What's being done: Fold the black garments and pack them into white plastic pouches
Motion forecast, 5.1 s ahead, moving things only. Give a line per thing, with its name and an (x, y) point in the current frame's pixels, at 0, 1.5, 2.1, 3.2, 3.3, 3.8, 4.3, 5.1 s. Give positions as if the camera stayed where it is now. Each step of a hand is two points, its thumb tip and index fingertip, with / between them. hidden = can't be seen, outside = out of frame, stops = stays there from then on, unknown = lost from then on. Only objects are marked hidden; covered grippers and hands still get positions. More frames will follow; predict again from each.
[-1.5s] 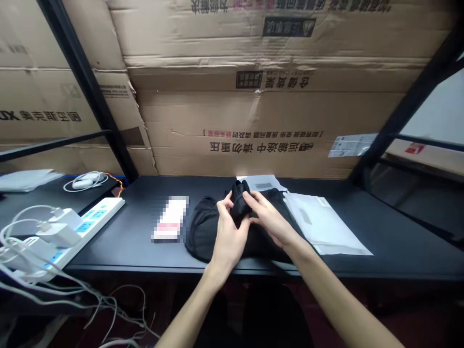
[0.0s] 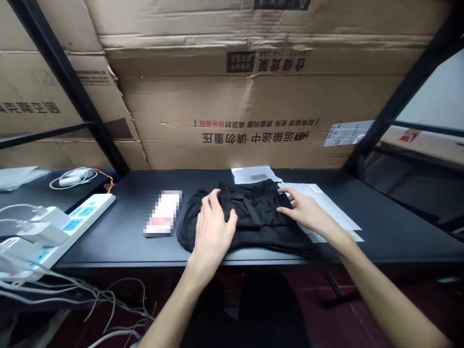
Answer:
black garment: (250, 206) (243, 209) (246, 207) (247, 227) (246, 223) (247, 210) (245, 220) (246, 219)
left hand: (233, 210)/(223, 191) (205, 200)/(211, 193) (199, 204)/(206, 203) (223, 206)/(226, 206) (223, 200)/(226, 200) (223, 175)/(225, 170) (229, 226)/(234, 211) (217, 236)/(223, 235)
right hand: (278, 207)/(277, 193) (276, 211)/(274, 202) (297, 200)/(294, 197) (272, 203)/(268, 205) (273, 200)/(270, 203) (272, 172)/(272, 172) (259, 206)/(258, 186) (265, 184)/(262, 178)

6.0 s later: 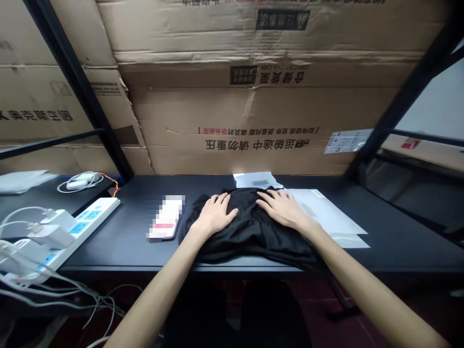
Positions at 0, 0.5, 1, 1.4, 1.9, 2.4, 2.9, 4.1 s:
white plastic pouch: (254, 180) (254, 180) (255, 178) (256, 177) (255, 173) (242, 184) (244, 187) (242, 189)
left hand: (237, 209)/(230, 195) (235, 208)/(231, 197) (235, 208)/(231, 197) (234, 208)/(231, 197) (231, 191)/(235, 182) (228, 187)/(230, 185) (229, 189)/(232, 189) (228, 190)/(230, 190)
right hand: (258, 201)/(258, 192) (278, 175)/(274, 175) unknown

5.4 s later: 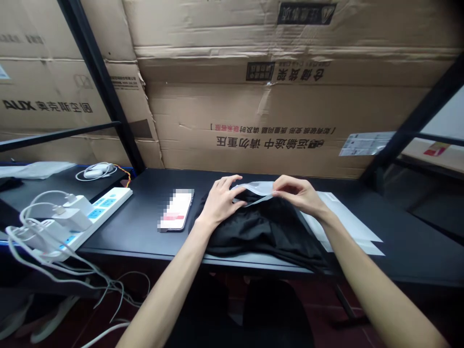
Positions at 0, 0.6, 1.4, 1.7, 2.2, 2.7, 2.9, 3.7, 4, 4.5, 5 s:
white plastic pouch: (257, 191) (260, 196) (290, 190) (303, 199) (322, 211) (323, 213) (335, 212) stops
black garment: hidden (245, 198) (257, 202) (252, 196) (246, 187) (245, 182) (249, 182) (263, 200) (259, 203) (264, 204) (263, 206)
left hand: (244, 202)/(247, 189) (237, 196)/(247, 190) (242, 197)/(256, 191) (240, 198)/(248, 188) (232, 193)/(240, 179) (230, 190)/(236, 177) (236, 190)/(239, 178) (246, 194)/(237, 184) (242, 196)/(233, 186) (261, 210)/(249, 188) (249, 198)/(252, 197)
right hand: (272, 195)/(275, 195) (275, 174)/(270, 186) (304, 183)/(301, 190) unknown

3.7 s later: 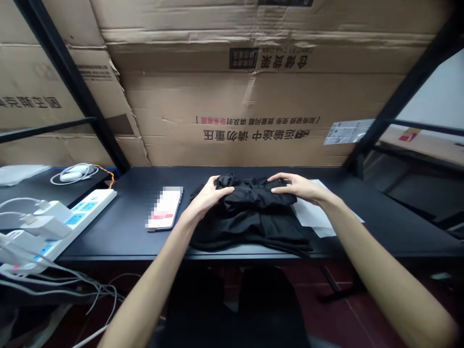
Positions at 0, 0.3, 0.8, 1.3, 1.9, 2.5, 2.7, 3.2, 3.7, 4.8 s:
black garment: (252, 192) (248, 195) (253, 197) (253, 198) (240, 198) (242, 198) (245, 210) (242, 216) (249, 211) (242, 213)
left hand: (235, 187)/(226, 178) (231, 190)/(223, 180) (250, 203)/(237, 182) (238, 191)/(240, 190) (204, 185)/(202, 177) (204, 185)/(213, 180) (198, 213)/(211, 210) (210, 199)/(214, 196) (233, 192)/(235, 194) (224, 220)/(221, 201)
right hand: (271, 190)/(268, 182) (269, 198)/(267, 189) (273, 196)/(268, 188) (275, 199)/(265, 192) (272, 196)/(268, 191) (282, 195)/(279, 195) (295, 222)/(291, 222) (276, 207)/(272, 201) (273, 188)/(272, 189) (256, 225)/(256, 201)

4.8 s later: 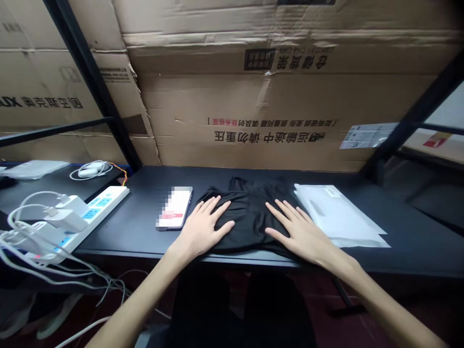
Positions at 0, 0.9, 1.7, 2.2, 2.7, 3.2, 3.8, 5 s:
left hand: (234, 222)/(231, 203) (243, 203)/(240, 190) (242, 190)/(241, 182) (233, 181)/(233, 178) (234, 181)/(235, 180) (232, 199)/(232, 198) (205, 216)/(212, 210) (207, 188)/(205, 194)
right hand: (266, 230)/(267, 205) (248, 206)/(250, 192) (268, 191)/(266, 182) (277, 184)/(276, 180) (287, 184)/(285, 182) (289, 204)/(291, 203) (313, 215)/(307, 211) (302, 208)/(299, 208)

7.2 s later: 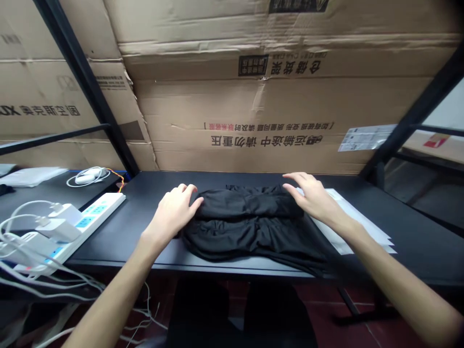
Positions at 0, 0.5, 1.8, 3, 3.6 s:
black garment: (246, 204) (248, 205) (266, 204) (259, 203) (254, 202)
left hand: (200, 199)/(197, 193) (195, 209)/(208, 200) (256, 207)/(261, 198) (247, 203)/(237, 200) (239, 200)/(233, 192)
right hand: (284, 186)/(281, 179) (217, 222)/(230, 199) (251, 250)/(257, 216) unknown

